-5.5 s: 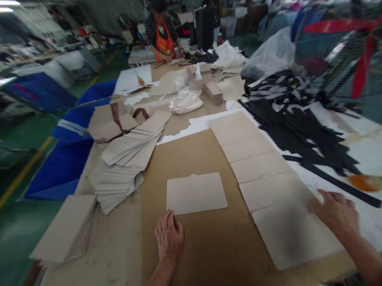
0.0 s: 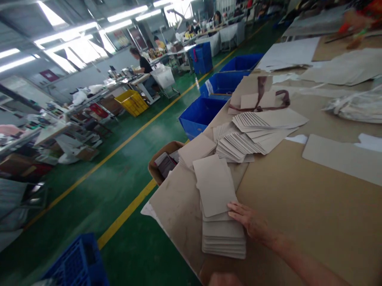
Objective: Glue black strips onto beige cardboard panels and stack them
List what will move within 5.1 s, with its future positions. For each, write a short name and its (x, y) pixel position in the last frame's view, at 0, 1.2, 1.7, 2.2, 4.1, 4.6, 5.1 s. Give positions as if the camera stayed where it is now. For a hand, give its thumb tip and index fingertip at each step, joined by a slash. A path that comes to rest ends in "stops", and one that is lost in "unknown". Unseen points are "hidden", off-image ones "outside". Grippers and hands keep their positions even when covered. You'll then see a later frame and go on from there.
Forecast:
beige cardboard panel: (215, 185) (239, 180) (351, 168) (347, 171) stops
beige cardboard panel: hidden hidden (251, 163) (251, 163) (345, 197) (338, 197) (338, 197)
beige cardboard panel: hidden hidden hidden hidden (237, 184) (237, 184) (221, 198)
right hand: (241, 220)/(228, 217) (255, 171)/(252, 173) (345, 183)/(351, 188) (326, 191)/(324, 195) (354, 216)/(359, 221) (305, 214)/(302, 221) (229, 176)/(231, 169)

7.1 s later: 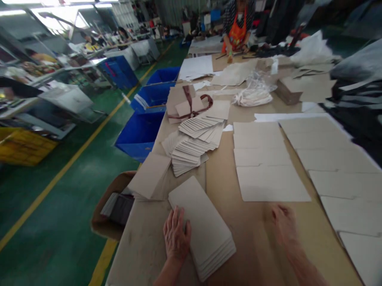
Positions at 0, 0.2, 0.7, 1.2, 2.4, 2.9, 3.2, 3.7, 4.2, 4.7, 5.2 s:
beige cardboard panel: (199, 220) (199, 220) (197, 222) (197, 231) (284, 222) (280, 215) (277, 214) (278, 219) stops
beige cardboard panel: hidden hidden hidden hidden (191, 219) (191, 219) (191, 219) (191, 229) (186, 242) (272, 275) (311, 285)

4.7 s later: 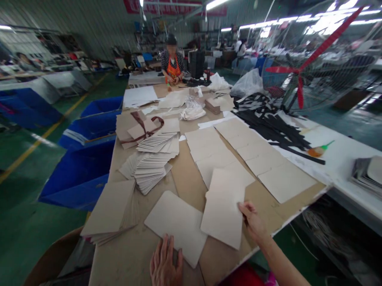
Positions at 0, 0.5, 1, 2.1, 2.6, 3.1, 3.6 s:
beige cardboard panel: (224, 207) (242, 202) (239, 202) (234, 198) stops
beige cardboard panel: (176, 226) (176, 226) (176, 226) (179, 232) (230, 208) (257, 225) (254, 225)
right hand: (239, 204)/(243, 211) (252, 204)/(258, 212) (251, 209)/(257, 214) (185, 215)/(185, 217) (246, 208)/(242, 209) (271, 231)/(269, 233) (272, 235)/(277, 240)

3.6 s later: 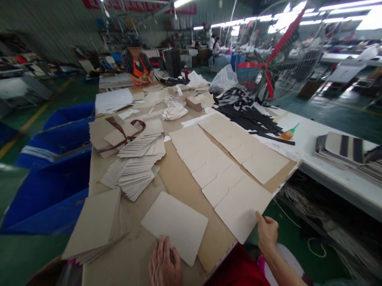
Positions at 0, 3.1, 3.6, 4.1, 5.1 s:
beige cardboard panel: (244, 208) (236, 205) stops
beige cardboard panel: (175, 226) (176, 196) (175, 191) (174, 186) (174, 186)
beige cardboard panel: hidden hidden hidden (148, 285) (183, 208)
right hand: (261, 213)/(265, 217) (174, 196)/(177, 198) unknown

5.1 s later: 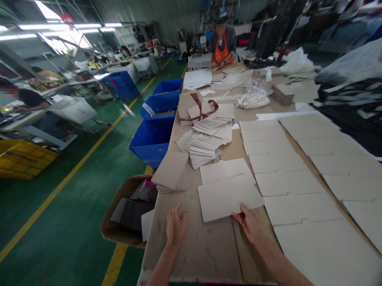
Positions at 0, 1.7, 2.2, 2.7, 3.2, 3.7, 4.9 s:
beige cardboard panel: hidden (222, 109) (223, 109) (225, 107) (227, 148) (190, 218) (236, 228)
left hand: (183, 212)/(180, 205) (159, 158)/(161, 152) unknown
right hand: (241, 202)/(240, 202) (221, 118)/(224, 115) (219, 118)/(222, 119) (230, 108)/(231, 109) (247, 167)/(237, 155) (199, 245)/(195, 227) (260, 216)/(260, 207)

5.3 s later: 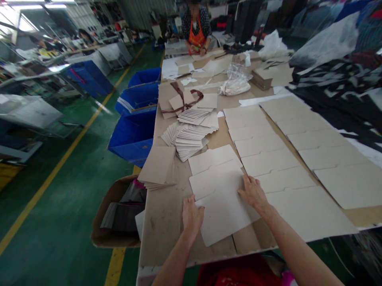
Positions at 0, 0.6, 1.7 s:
beige cardboard panel: (213, 160) (213, 160) (205, 164)
beige cardboard panel: (217, 179) (211, 185) (210, 185)
beige cardboard panel: (227, 212) (218, 220) (219, 220)
left hand: (201, 207)/(195, 196) (188, 211)/(185, 198) (189, 213)/(186, 201)
right hand: (242, 189)/(243, 177) (232, 201)/(236, 190) (223, 168)/(230, 165)

